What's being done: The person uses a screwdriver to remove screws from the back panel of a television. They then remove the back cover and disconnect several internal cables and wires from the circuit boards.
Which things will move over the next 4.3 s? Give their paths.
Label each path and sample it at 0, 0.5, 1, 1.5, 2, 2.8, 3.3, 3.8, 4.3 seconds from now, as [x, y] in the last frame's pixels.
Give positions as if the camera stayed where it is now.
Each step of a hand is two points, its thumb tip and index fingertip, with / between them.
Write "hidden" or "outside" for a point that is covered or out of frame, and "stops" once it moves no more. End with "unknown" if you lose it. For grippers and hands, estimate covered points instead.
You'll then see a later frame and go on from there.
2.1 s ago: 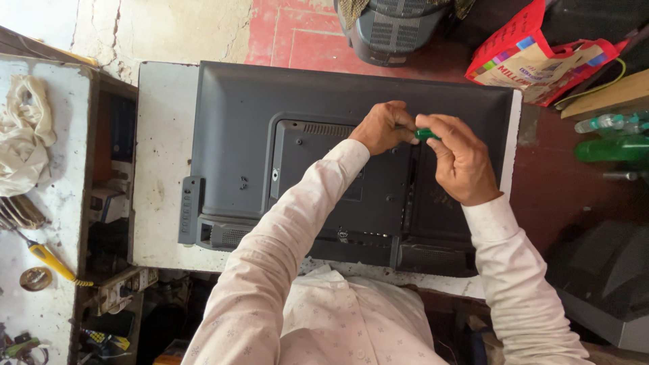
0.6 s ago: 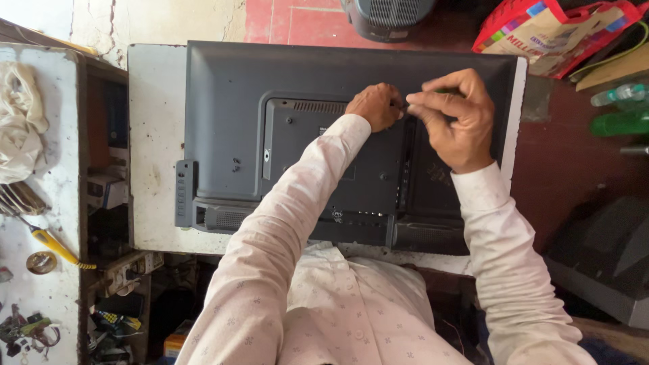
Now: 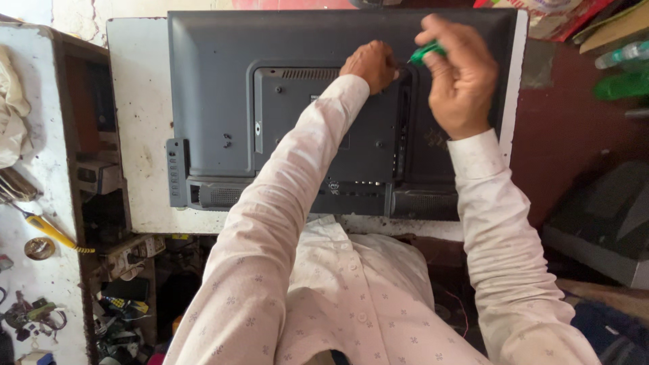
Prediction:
green-handled screwdriver: [423, 54] [567, 161] [470, 220] [459, 230] [450, 253] [564, 249] [530, 221] [511, 216] [503, 219]
left hand: [396, 73]/[393, 66] [394, 64]/[389, 55] [394, 54]/[398, 61] [310, 201]/[318, 195] [310, 249]/[315, 244] [221, 152]/[220, 144] [356, 184]/[356, 181] [362, 192]/[363, 187] [389, 197]/[392, 191]
right hand: [427, 48]/[428, 18] [590, 163]/[618, 152] [483, 226]/[499, 215] [471, 232]/[489, 226] [464, 261]/[480, 259] [580, 257]/[605, 256] [536, 221]/[554, 211] [503, 216]/[524, 207] [495, 220]/[515, 213]

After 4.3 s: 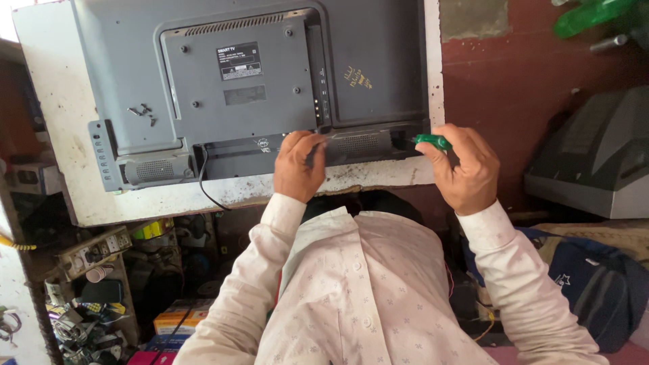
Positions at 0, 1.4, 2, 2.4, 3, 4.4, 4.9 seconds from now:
green-handled screwdriver: [426, 140] [445, 130] [434, 121] [426, 114] [439, 123] [471, 122] [466, 117]
left hand: [321, 144]/[322, 138] [430, 136]/[451, 99] [440, 129]/[455, 106] [457, 126]/[422, 97] [376, 152]/[371, 144] [393, 166]/[403, 169] [477, 134]/[480, 105]

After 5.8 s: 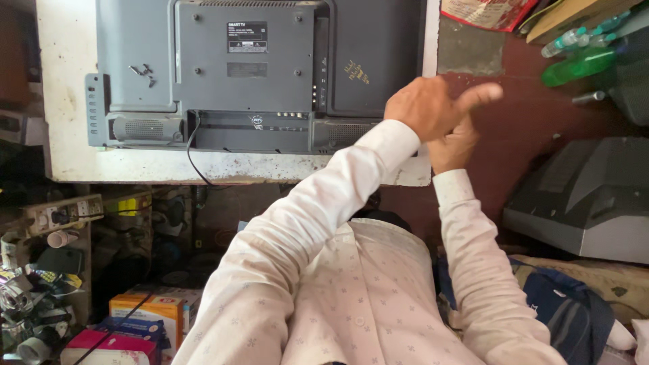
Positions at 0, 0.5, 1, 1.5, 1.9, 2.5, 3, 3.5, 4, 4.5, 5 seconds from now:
green-handled screwdriver: [446, 120] [444, 119] [448, 126] [447, 122] [467, 129] [443, 167] [426, 164] [427, 154] [425, 153] stops
left hand: [481, 105]/[454, 97] [396, 125]/[405, 121] [405, 133]/[413, 128] [411, 125]/[413, 123] [418, 125]/[419, 121] [388, 83]/[388, 101] [408, 147]/[417, 144] [427, 162]/[437, 149] [435, 162]/[436, 156] [470, 157]/[438, 162] [392, 160]/[387, 169]
right hand: [431, 116]/[441, 112] [424, 123]/[437, 104] [429, 125]/[447, 105] [431, 124]/[439, 114] [444, 122]/[460, 114] [424, 161]/[432, 158] [409, 157]/[416, 154] [417, 154]/[415, 147] [414, 149]/[417, 143] [429, 143]/[422, 131] [416, 156]/[426, 140]

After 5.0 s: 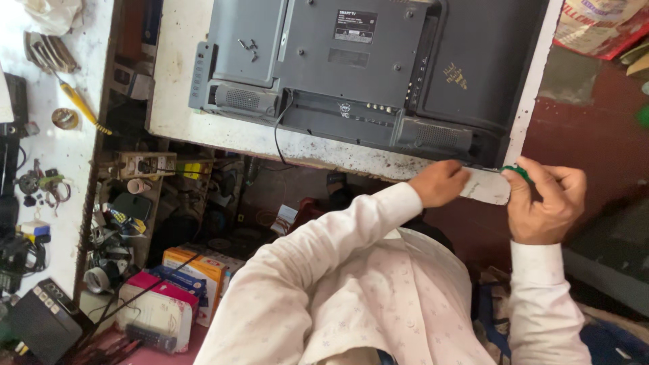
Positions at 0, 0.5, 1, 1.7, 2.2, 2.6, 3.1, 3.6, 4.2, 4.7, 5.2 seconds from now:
green-handled screwdriver: [513, 170] [513, 171] [509, 172] [503, 173] [509, 173] [513, 173] [511, 166] [511, 178] [535, 196] [496, 161] [407, 108]
left hand: [470, 173]/[461, 181] [411, 198]/[421, 201] [459, 188]/[475, 190] [472, 169]/[486, 167] [471, 169]/[484, 168] [471, 170]/[484, 168] [470, 169]/[484, 168] [468, 170]/[482, 168] [470, 172]/[479, 172] [369, 143]/[377, 134] [262, 58]/[270, 54]
right hand: [507, 173]/[523, 158] [517, 175]/[530, 156] [504, 183]/[513, 176] [498, 178]/[514, 169] [500, 183]/[514, 168] [499, 179]/[508, 161] [491, 164]/[506, 156] [489, 168]/[500, 159] [508, 186]/[524, 180] [479, 161]/[495, 155] [398, 111]/[405, 109]

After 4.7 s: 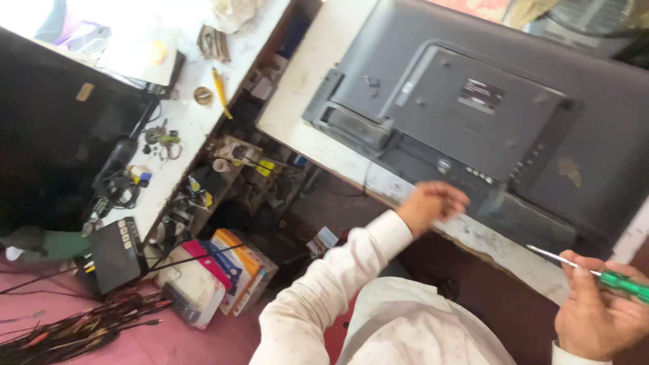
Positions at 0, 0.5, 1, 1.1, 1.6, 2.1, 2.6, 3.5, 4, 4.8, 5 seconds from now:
green-handled screwdriver: [603, 276] [529, 193] [389, 196] [359, 176] [298, 117] [303, 95] stops
left hand: [449, 205]/[461, 200] [374, 97]/[383, 96] [324, 134]/[326, 128] [324, 153]/[328, 151] [299, 138]/[299, 135] [311, 127]/[317, 103] [357, 155]/[368, 124] [351, 155]/[363, 132] [349, 153]/[362, 132] [355, 161]/[364, 130] [352, 107]/[347, 97]
right hand: [575, 267]/[598, 268] [507, 189]/[517, 190] [395, 216]/[397, 201] [366, 200]/[374, 189] [344, 173]/[344, 165] [490, 242]/[531, 211] [511, 253]/[542, 219] [515, 249]/[538, 221] [515, 249]/[539, 218] [503, 248]/[534, 211] [503, 206]/[530, 193]

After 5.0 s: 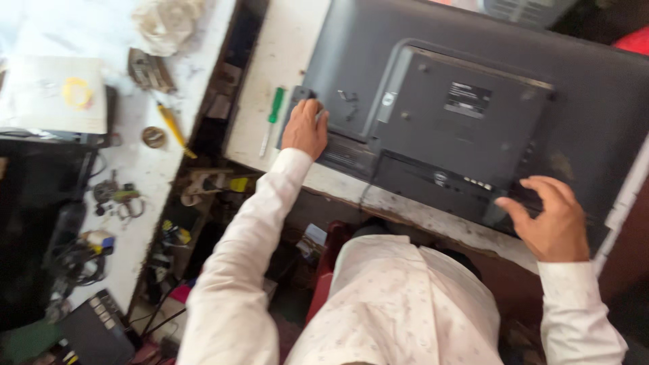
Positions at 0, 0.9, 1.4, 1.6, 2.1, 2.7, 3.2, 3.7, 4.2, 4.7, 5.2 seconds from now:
green-handled screwdriver: [273, 118] [287, 101] [487, 181] [483, 178] [478, 180] [479, 183] [471, 181] [466, 177] stops
left hand: [329, 118]/[321, 108] [288, 132]/[291, 125] [426, 189]/[443, 165] [423, 191]/[448, 166] [423, 192]/[446, 166] [425, 193]/[446, 167] [448, 177]/[455, 172] [454, 176]/[452, 168] [449, 176]/[459, 166] [447, 173]/[449, 168] [452, 177]/[453, 171]
right hand: [501, 204]/[525, 187] [488, 181]/[498, 161] [479, 180]/[503, 161] [474, 180]/[495, 163] [464, 181]/[489, 165] [462, 184]/[488, 172] [463, 191]/[460, 178] [461, 182]/[459, 164] [465, 185]/[463, 160] [460, 183]/[463, 158] [467, 186]/[477, 144]

